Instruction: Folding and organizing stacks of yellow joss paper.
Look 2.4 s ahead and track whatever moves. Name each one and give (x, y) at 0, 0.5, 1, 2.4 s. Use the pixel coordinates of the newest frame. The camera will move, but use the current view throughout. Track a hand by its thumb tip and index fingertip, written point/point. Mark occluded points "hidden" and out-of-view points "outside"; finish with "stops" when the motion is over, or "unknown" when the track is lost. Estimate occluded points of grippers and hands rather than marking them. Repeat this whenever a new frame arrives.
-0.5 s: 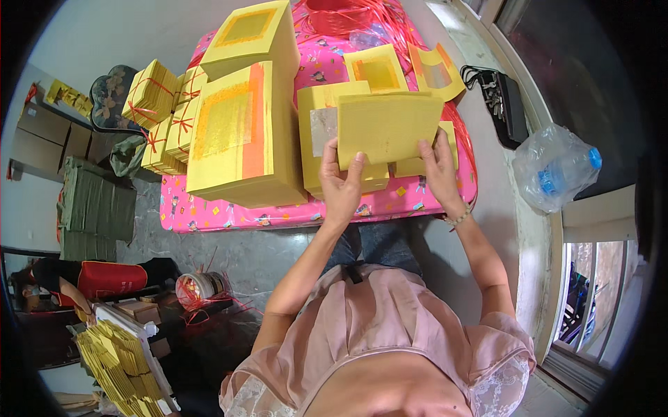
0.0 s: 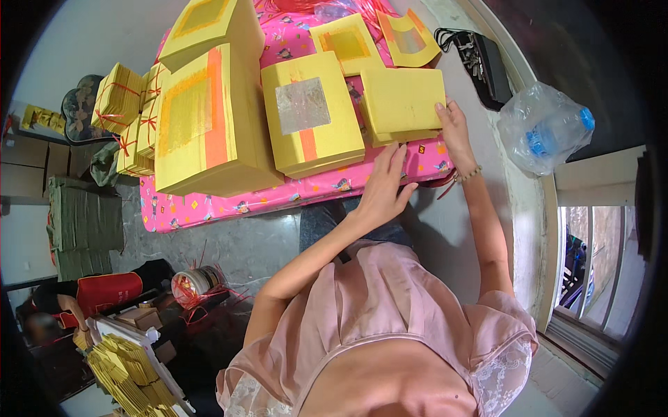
folded yellow joss paper bundle: (404, 100) (398, 114) stops
left hand: (414, 182)/(401, 144) (407, 174)/(396, 140) (407, 171)/(405, 138) (393, 185)/(399, 161)
right hand: (437, 103)/(430, 99) (427, 115)/(430, 111) (427, 118)/(430, 113) (398, 113)/(394, 95)

